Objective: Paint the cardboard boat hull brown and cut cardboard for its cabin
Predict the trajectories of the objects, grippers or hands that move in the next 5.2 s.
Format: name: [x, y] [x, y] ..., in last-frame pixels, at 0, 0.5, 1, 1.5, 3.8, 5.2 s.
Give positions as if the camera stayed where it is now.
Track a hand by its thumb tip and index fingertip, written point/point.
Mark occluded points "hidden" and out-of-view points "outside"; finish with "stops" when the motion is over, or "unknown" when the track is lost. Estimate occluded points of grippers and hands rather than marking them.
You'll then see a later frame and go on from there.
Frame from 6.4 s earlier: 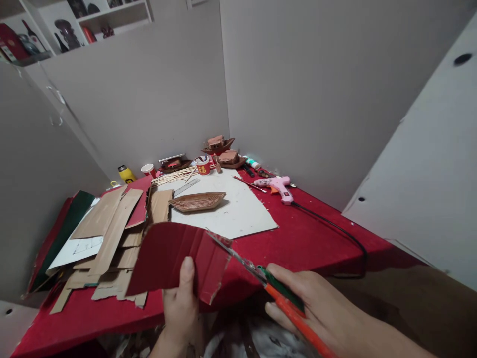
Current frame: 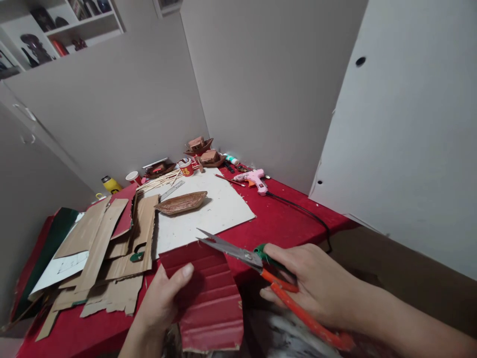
scissors with green and orange handles: [262, 264] [264, 270] [270, 277] [271, 281] [267, 283] [273, 288]
creased red and tan cardboard piece: [206, 293] [204, 302] [204, 307] [207, 311] [182, 261] [193, 280]
left hand: [195, 264]/[194, 246] [194, 259]/[190, 247] [200, 264]/[200, 259] [210, 274]/[213, 261] [189, 260]/[188, 258] [199, 282]/[195, 258]
right hand: [260, 288]/[282, 275] [265, 296]/[284, 282] [268, 301]/[293, 291] [268, 306]/[291, 295] [272, 330]/[273, 307] [265, 314]/[299, 309]

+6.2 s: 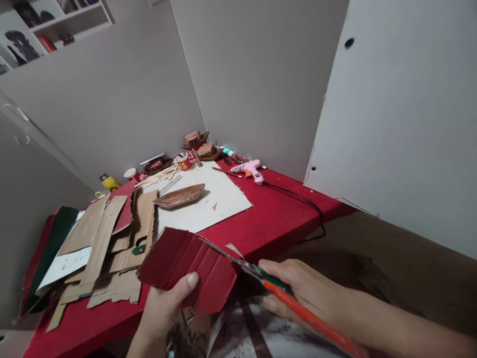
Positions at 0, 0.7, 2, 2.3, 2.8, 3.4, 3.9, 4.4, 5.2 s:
scissors with green and orange handles: [257, 274] [257, 270] [263, 290] [247, 198] [228, 189] [238, 189] stops
creased red and tan cardboard piece: [188, 266] [197, 271] [137, 258] [109, 285] [131, 261] [210, 135] [206, 151] [186, 190] [180, 206]
brown cardboard boat hull: [180, 197] [180, 197] [180, 197] [180, 197] [180, 197] [181, 198] [183, 206] [191, 218] [191, 218]
left hand: [194, 270]/[185, 247] [185, 260]/[177, 238] [129, 271]/[132, 266] [108, 288]/[110, 271] [135, 262]/[133, 246] [177, 201]/[174, 194] [186, 213]/[185, 210] [159, 196]/[172, 210] [172, 206]/[173, 208]

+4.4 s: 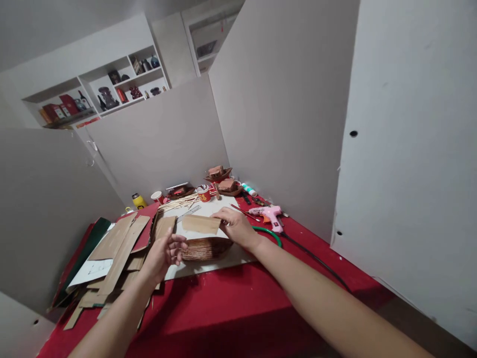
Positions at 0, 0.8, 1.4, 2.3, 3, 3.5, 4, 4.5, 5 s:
creased red and tan cardboard piece: [201, 225] [194, 239] [202, 242] [204, 243] [210, 249] [208, 250] [205, 248] [204, 245] [203, 244]
left hand: [176, 228]/[186, 242] [186, 239]/[187, 239] [191, 246]/[189, 255] [191, 256]/[197, 260] [179, 245]/[185, 232] [192, 253]/[198, 241] [191, 244]/[197, 243] [190, 242]/[196, 243] [191, 237]/[196, 236]
right hand: [211, 221]/[208, 214] [211, 233]/[206, 237] [218, 235]/[209, 240] [221, 249]/[200, 232] [216, 256]/[202, 239] [214, 254]/[202, 241] [209, 256]/[202, 241] [204, 249]/[202, 238] [204, 249]/[203, 238]

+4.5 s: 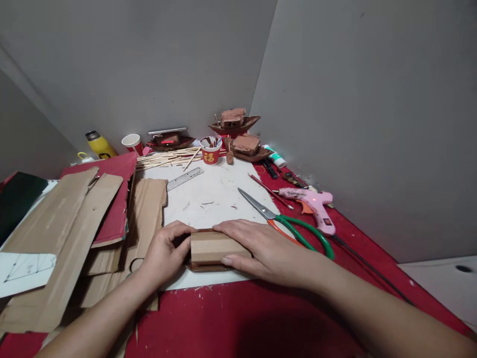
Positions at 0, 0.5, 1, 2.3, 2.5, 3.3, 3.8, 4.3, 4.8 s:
creased red and tan cardboard piece: [218, 248] [218, 247] [218, 244] [221, 250] [221, 255] [222, 247] [213, 230] [214, 240] [217, 235]
brown cardboard boat hull: [216, 265] [216, 265] [216, 265] [216, 265] [216, 265] [223, 251] [231, 253] stops
left hand: [193, 237]/[201, 238] [199, 236]/[200, 225] [203, 238]/[203, 227] [198, 274]/[192, 292] [195, 276]/[194, 299] [197, 270]/[192, 294] [193, 256]/[183, 270] [200, 233]/[191, 238] [201, 238]/[199, 240]
right hand: [223, 261]/[213, 232] [223, 260]/[213, 231] [221, 253]/[213, 226] [230, 269]/[217, 238] [234, 272]/[218, 241] [244, 237]/[225, 230] [240, 235]/[234, 238] [243, 236]/[234, 240] [246, 236]/[235, 241]

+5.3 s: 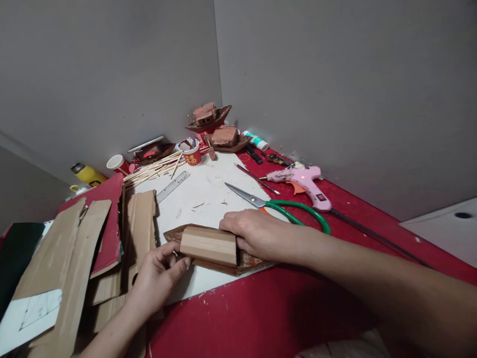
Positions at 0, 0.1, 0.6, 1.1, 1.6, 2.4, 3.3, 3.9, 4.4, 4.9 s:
creased red and tan cardboard piece: [209, 246] [209, 246] [208, 247] [212, 252] [207, 256] [211, 253] [208, 253] [211, 250] [212, 248] [211, 243]
brown cardboard boat hull: [216, 259] [216, 259] [216, 259] [216, 259] [207, 263] [216, 259] [216, 259] [216, 259] [219, 258] [220, 254]
left hand: [194, 258]/[191, 264] [195, 258]/[192, 259] [199, 259]/[196, 263] [201, 260]/[199, 266] [192, 263]/[199, 255] [205, 270]/[201, 274] [209, 266]/[196, 275] [210, 268]/[199, 271] [212, 268]/[201, 267] [211, 266]/[198, 260]
right hand: [237, 237]/[228, 243] [236, 238]/[229, 244] [234, 241]/[232, 246] [242, 255]/[220, 242] [216, 266]/[190, 243] [225, 268]/[202, 229] [231, 249]/[224, 251] [238, 242]/[228, 245] [241, 244]/[233, 245] [242, 236]/[232, 237]

